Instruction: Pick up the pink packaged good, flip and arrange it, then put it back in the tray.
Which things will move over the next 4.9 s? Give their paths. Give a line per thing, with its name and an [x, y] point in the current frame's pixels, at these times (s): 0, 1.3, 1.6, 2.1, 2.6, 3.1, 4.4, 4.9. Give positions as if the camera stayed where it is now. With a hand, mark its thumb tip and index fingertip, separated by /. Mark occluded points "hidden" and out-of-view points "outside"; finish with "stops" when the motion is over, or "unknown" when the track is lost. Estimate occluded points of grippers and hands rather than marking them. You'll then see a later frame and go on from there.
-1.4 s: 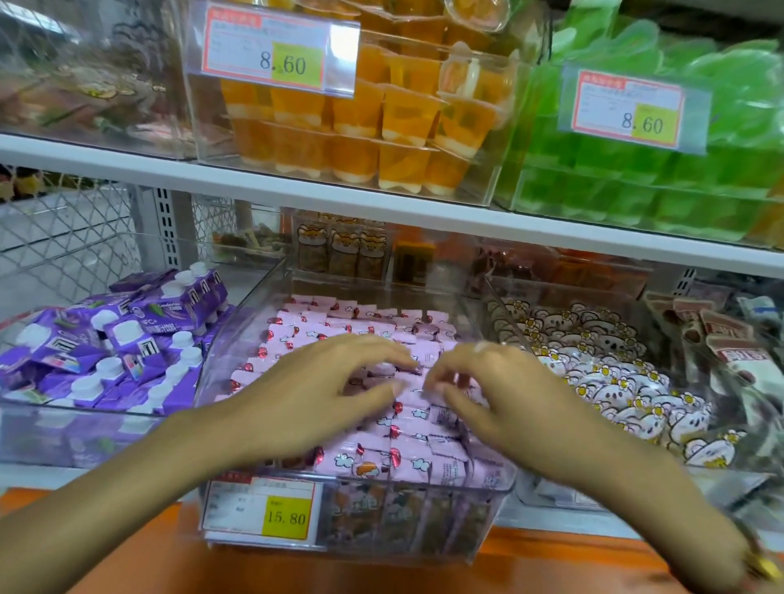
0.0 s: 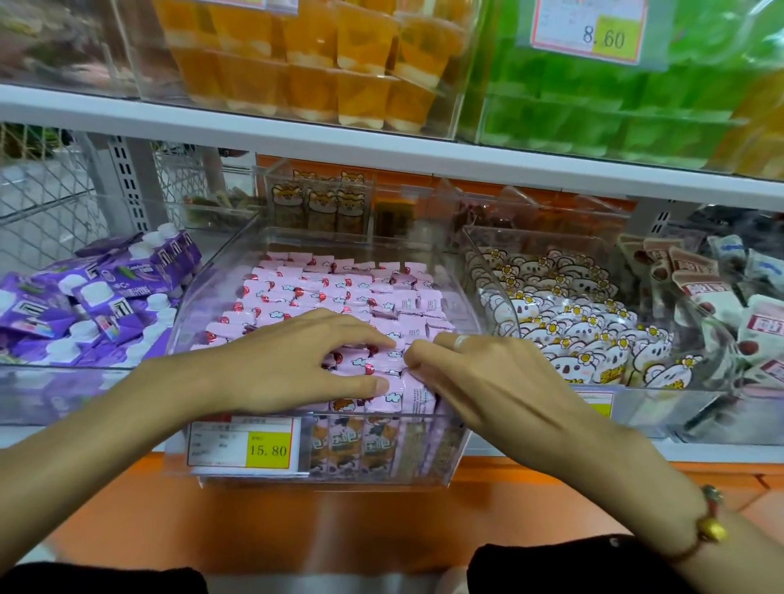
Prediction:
pink wrapped snack bar: [418, 402] [426, 355] [460, 300] [407, 300] [459, 308] [420, 389] [420, 400] [420, 400]
pink wrapped snack bar: hidden hidden hidden hidden hidden hidden [414, 349] [447, 290]
left hand: [385, 381]/[399, 343] [420, 286]/[438, 284] [407, 325]/[435, 233] [419, 292]/[413, 300] [403, 400]/[402, 355] [389, 391]/[386, 383] [412, 378]/[410, 336] [416, 270]/[424, 284]
right hand: [413, 366]/[416, 371] [410, 357]/[447, 349] [485, 267]/[485, 254] [484, 253]/[464, 273] [488, 271]/[500, 266] [416, 381]/[413, 346] [411, 317]/[418, 324] [499, 239]/[491, 249]

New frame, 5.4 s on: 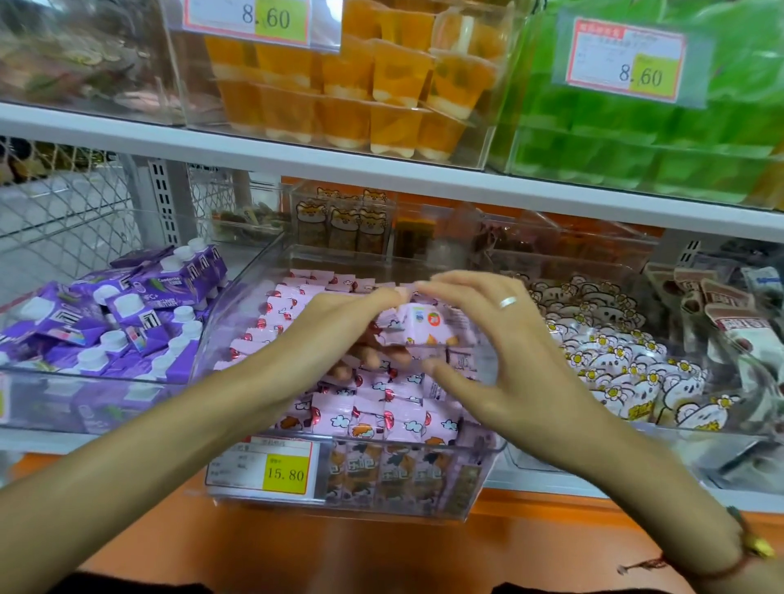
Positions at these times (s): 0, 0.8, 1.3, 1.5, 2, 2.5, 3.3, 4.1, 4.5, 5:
pink wrapped snack bar: [423, 328] [449, 350] [442, 388] [436, 401] stops
pink wrapped snack bar: hidden hidden hidden hidden [443, 373] [441, 355] [430, 320] [448, 286] [472, 297] [441, 351]
left hand: [406, 284]/[409, 318] [433, 403]/[427, 402] [428, 405]/[416, 392] [423, 388]/[412, 366] [421, 378]/[433, 366] [416, 385]/[434, 382] [425, 333]/[433, 308] [429, 332]/[433, 300] [434, 376]/[430, 330] [415, 380]/[413, 357]
right hand: [423, 355]/[411, 287] [437, 340]/[465, 309] [426, 386]/[427, 349] [431, 385]/[416, 385] [413, 378]/[420, 350] [428, 341]/[436, 322] [463, 277]/[457, 268] [443, 304]/[430, 293] [472, 288]/[494, 248] [426, 350]/[434, 320]

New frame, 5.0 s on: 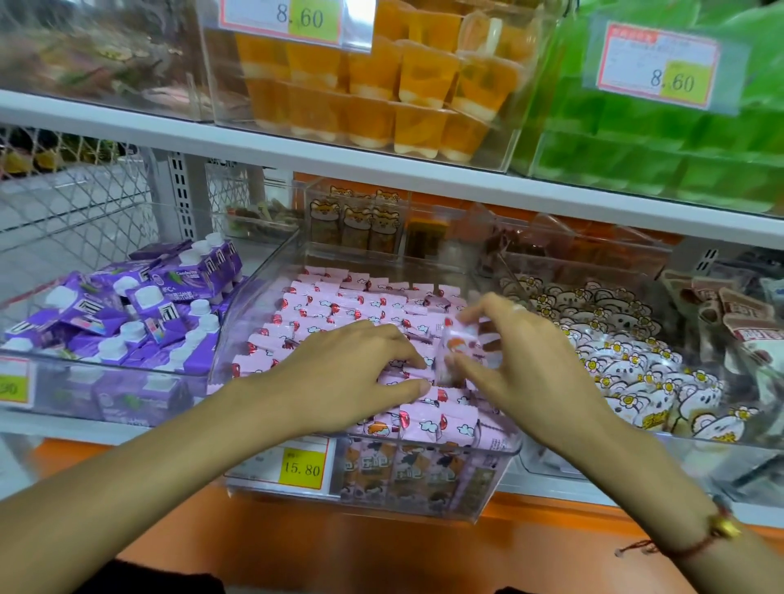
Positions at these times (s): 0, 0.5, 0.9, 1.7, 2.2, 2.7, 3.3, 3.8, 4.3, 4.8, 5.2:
pink wrapped snack bar: [458, 353] [455, 380] stops
pink wrapped snack bar: hidden hidden [451, 362] [490, 292] [440, 300] [467, 275] [476, 307] [467, 307] [452, 360] stops
left hand: [431, 380]/[428, 357] [433, 372]/[428, 348] [429, 358]/[437, 334] [443, 308]/[442, 314] [429, 288]/[448, 320] [450, 310]/[444, 282] [435, 368]/[436, 332] [431, 369]/[430, 337] [432, 370]/[430, 340] [441, 368]/[450, 336] [439, 371]/[449, 348]
right hand: [443, 351]/[452, 321] [460, 335]/[442, 336] [431, 349]/[440, 346] [547, 239]/[540, 249] [466, 314]/[454, 247] [473, 274]/[455, 269] [476, 291]/[486, 258] [474, 294]/[499, 280] [446, 342]/[431, 330] [447, 316]/[444, 311] [435, 325]/[436, 326]

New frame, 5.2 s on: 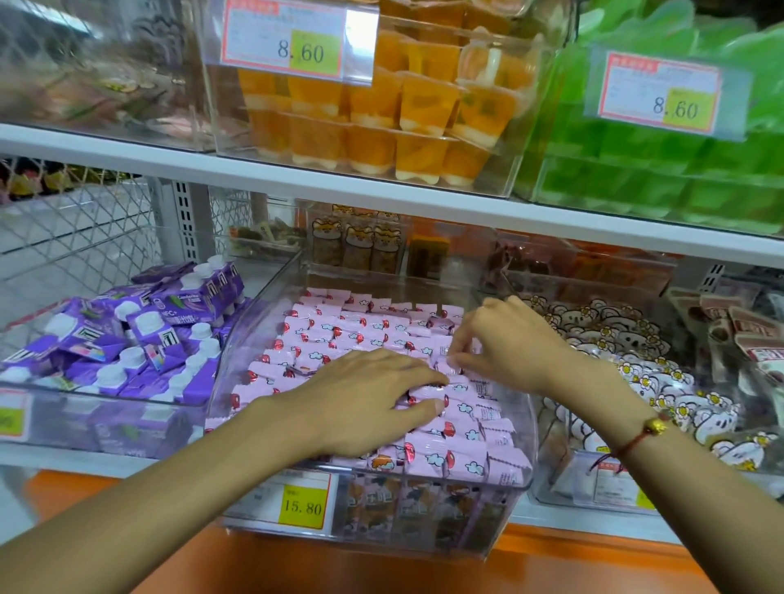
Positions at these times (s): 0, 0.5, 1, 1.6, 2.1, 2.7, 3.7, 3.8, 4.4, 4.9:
pink wrapped snack bar: [456, 367] [492, 301] [430, 312] [456, 290] [486, 302] [452, 367] stops
pink wrapped snack bar: hidden hidden hidden hidden hidden hidden [448, 343] [446, 340] [444, 332] [465, 301]
left hand: [443, 399]/[453, 373] [446, 384]/[447, 351] [422, 314]/[429, 329] [439, 320]/[428, 295] [432, 386]/[432, 333] [428, 386]/[427, 348] [411, 372]/[430, 341] [410, 373]/[425, 346] [409, 377]/[423, 349] [442, 342]/[419, 272]
right hand: [438, 349]/[440, 349] [548, 253]/[540, 260] [483, 292]/[482, 265] [454, 298]/[439, 296] [483, 299]/[507, 267] [447, 356]/[442, 347] [440, 338]/[444, 339] [444, 326]/[446, 329] [447, 308]/[450, 310] [517, 261]/[520, 265]

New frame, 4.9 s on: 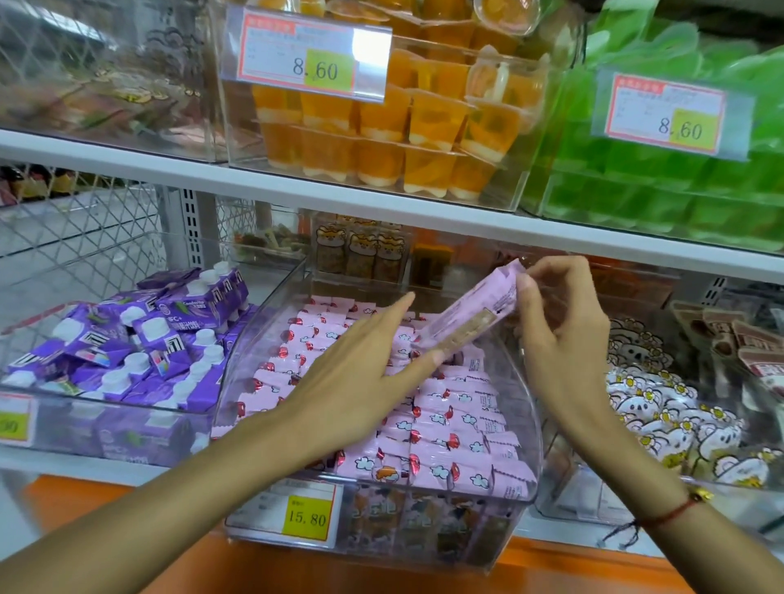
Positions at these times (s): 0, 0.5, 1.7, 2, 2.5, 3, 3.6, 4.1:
pink wrapped snack bar: [472, 314] [414, 338] [456, 324] [451, 365] [457, 371] stops
pink wrapped snack bar: hidden hidden hidden hidden [452, 351] [450, 328] [434, 323] [449, 300]
left hand: [448, 354]/[425, 283] [413, 303]/[427, 323] [414, 375]/[417, 353] [415, 377]/[418, 352] [417, 380]/[420, 349] [417, 382]/[419, 351] [425, 332]/[431, 304] [398, 295]/[427, 333]
right hand: [523, 274]/[526, 278] [436, 361]/[417, 303] [449, 322]/[457, 284] [445, 361]/[434, 358] [442, 341]/[444, 337] [454, 297]/[457, 304] [474, 293]/[460, 294] [447, 325]/[445, 291]

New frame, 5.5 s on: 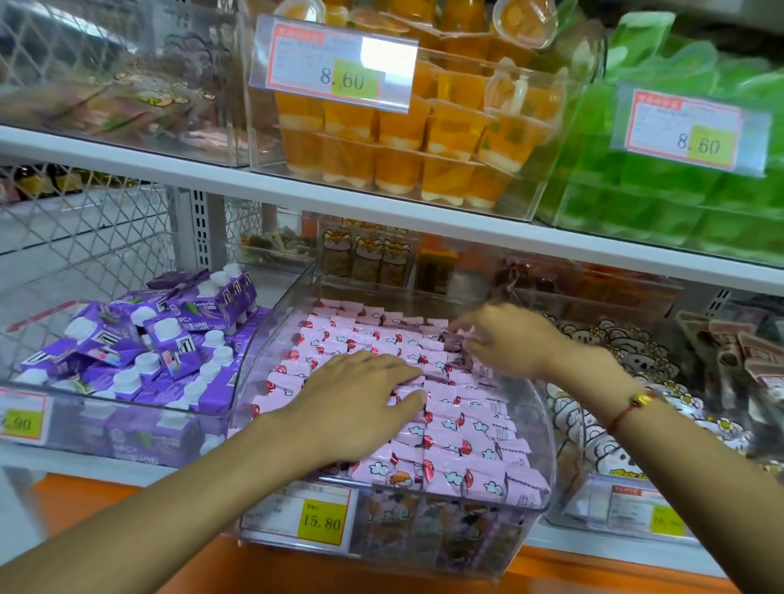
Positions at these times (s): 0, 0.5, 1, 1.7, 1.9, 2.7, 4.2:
pink wrapped snack bar: [526, 490] [526, 490] [520, 491] [546, 420] [525, 419] [607, 379] [525, 489]
left hand: [428, 388]/[428, 360] [498, 464]/[496, 449] [492, 476]/[489, 462] [528, 474]/[533, 375] [550, 473]/[566, 408] [505, 466]/[498, 449] [496, 477]/[494, 454]
right hand: [464, 336]/[442, 328] [496, 494]/[490, 449] [505, 451]/[504, 465] [597, 381]/[582, 395] [569, 379]/[541, 387] [548, 406]/[626, 330] [522, 435]/[505, 432]

